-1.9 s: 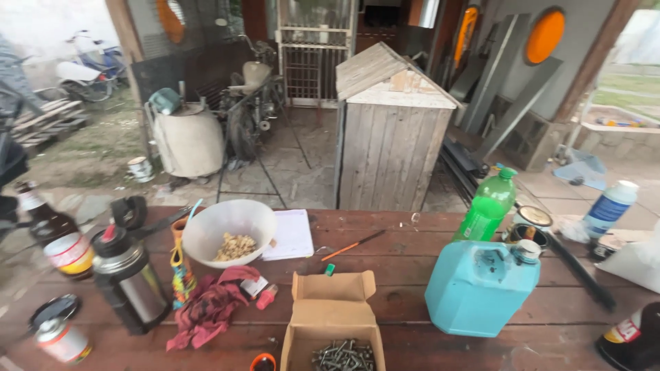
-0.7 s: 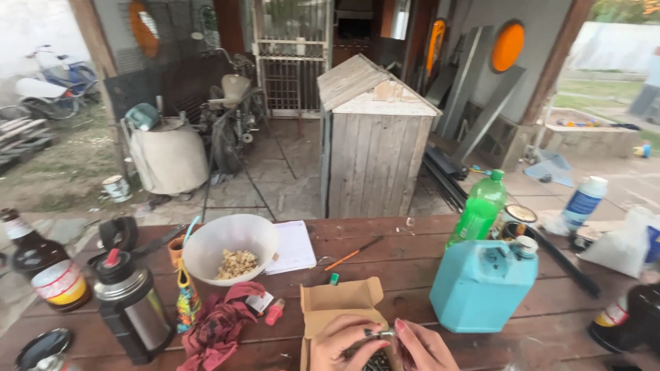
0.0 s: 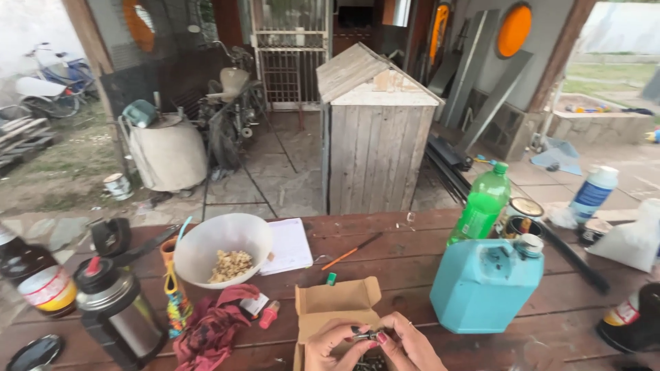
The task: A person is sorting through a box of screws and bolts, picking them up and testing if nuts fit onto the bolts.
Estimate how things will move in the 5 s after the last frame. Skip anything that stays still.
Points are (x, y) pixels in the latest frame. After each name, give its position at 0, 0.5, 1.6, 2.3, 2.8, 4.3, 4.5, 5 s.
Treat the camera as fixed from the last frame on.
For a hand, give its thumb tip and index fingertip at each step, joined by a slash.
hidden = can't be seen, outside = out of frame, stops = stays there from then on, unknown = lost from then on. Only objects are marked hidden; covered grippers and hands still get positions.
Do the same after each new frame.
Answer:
metal bolt: (367, 335) (365, 342) (363, 339) (355, 340) (360, 343) (371, 350) (363, 350) (365, 348)
left hand: (375, 341)/(369, 331) (373, 349)/(365, 339) (368, 343)/(362, 331) (363, 343)/(357, 334) (363, 351)/(359, 340) (372, 357)/(365, 346) stops
right hand: (378, 331)/(377, 339) (377, 340)/(376, 345) (373, 331)/(378, 342) (369, 335)/(367, 342) (375, 332)/(380, 360) (380, 335)/(386, 366) (379, 342)/(375, 355) (376, 332)/(379, 364)

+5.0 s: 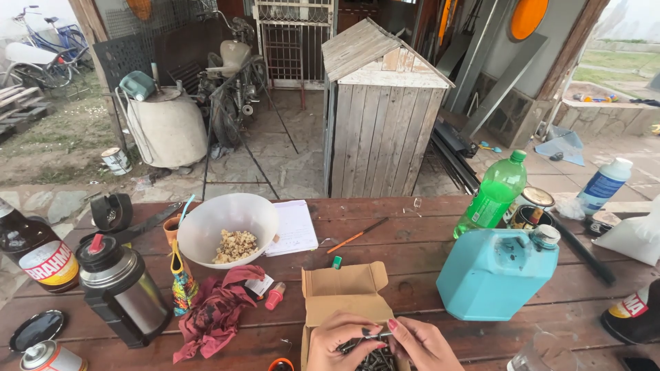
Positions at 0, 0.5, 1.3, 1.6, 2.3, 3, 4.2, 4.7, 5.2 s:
right hand: (390, 318)/(392, 350) (390, 326)/(381, 333) (393, 317)/(396, 351) (387, 325)/(385, 341) (390, 328)/(382, 337) (392, 324)/(389, 345) (392, 317)/(400, 350) (391, 317)/(384, 341) (386, 331)/(373, 327)

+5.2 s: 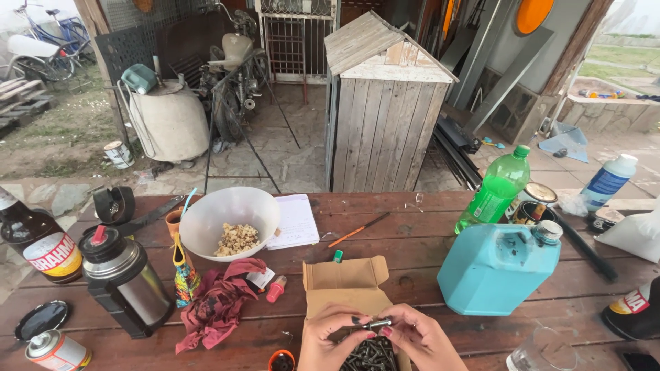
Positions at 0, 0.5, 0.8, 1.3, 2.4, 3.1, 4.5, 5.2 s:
metal bolt: (377, 324) (374, 326) (378, 318) (381, 321) (393, 329) (378, 341) (375, 365) (371, 368)
left hand: (374, 333)/(370, 321) (373, 334)/(368, 322) (369, 331)/(363, 318) (277, 354)/(281, 356) (326, 356)/(333, 362) (285, 362)/(283, 365) (318, 347)/(327, 349) (323, 358)/(327, 351)
right hand: (386, 324)/(373, 320) (385, 318)/(382, 337) (388, 319)/(384, 313) (391, 322)/(384, 314) (401, 327)/(394, 320) (381, 339)/(375, 334) (371, 369)/(369, 366) (369, 370)/(369, 369)

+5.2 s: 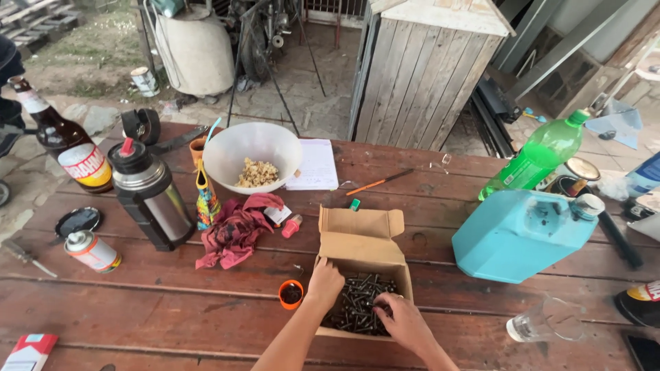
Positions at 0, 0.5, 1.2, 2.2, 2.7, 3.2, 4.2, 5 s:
metal bolt: (375, 305) (373, 302) (373, 306) (393, 272) (397, 274) stops
left hand: (330, 291)/(334, 286) (334, 296)/(335, 298) (330, 303)/(337, 301) (389, 277)/(381, 286) (386, 275)/(387, 278) (385, 271)/(387, 273) (392, 274)/(391, 279) (390, 274)/(389, 278)
right hand: (374, 307)/(373, 306) (372, 302)/(369, 303) (372, 307)/(369, 310) (399, 279)/(399, 267) (403, 284)/(401, 271) (402, 285)/(402, 271) (404, 283)/(406, 273) (405, 283)/(406, 275)

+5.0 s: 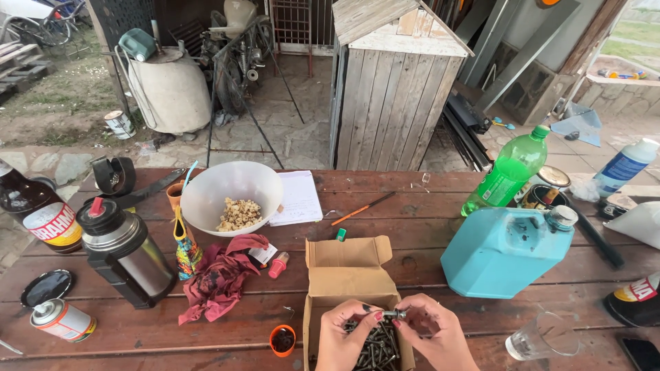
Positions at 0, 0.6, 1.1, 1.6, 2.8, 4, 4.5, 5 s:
right hand: (397, 320)/(398, 312) (394, 322)/(393, 308) (394, 314)/(391, 314) (394, 310)/(391, 324) (388, 318)/(386, 316) (385, 323)/(386, 309) (392, 314)/(391, 325) (390, 320)/(389, 320)

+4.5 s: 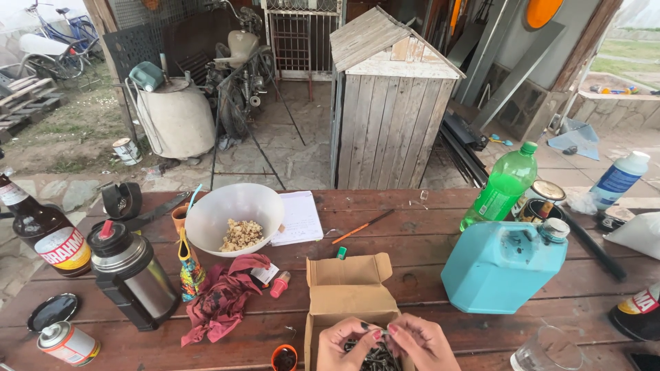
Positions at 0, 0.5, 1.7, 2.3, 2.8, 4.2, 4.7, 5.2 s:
right hand: (390, 328)/(390, 339) (389, 334)/(388, 334) (385, 338)/(386, 325) (385, 339)/(386, 325) (393, 323)/(392, 352) (390, 322)/(389, 340) (391, 319)/(394, 345) (390, 324)/(387, 335)

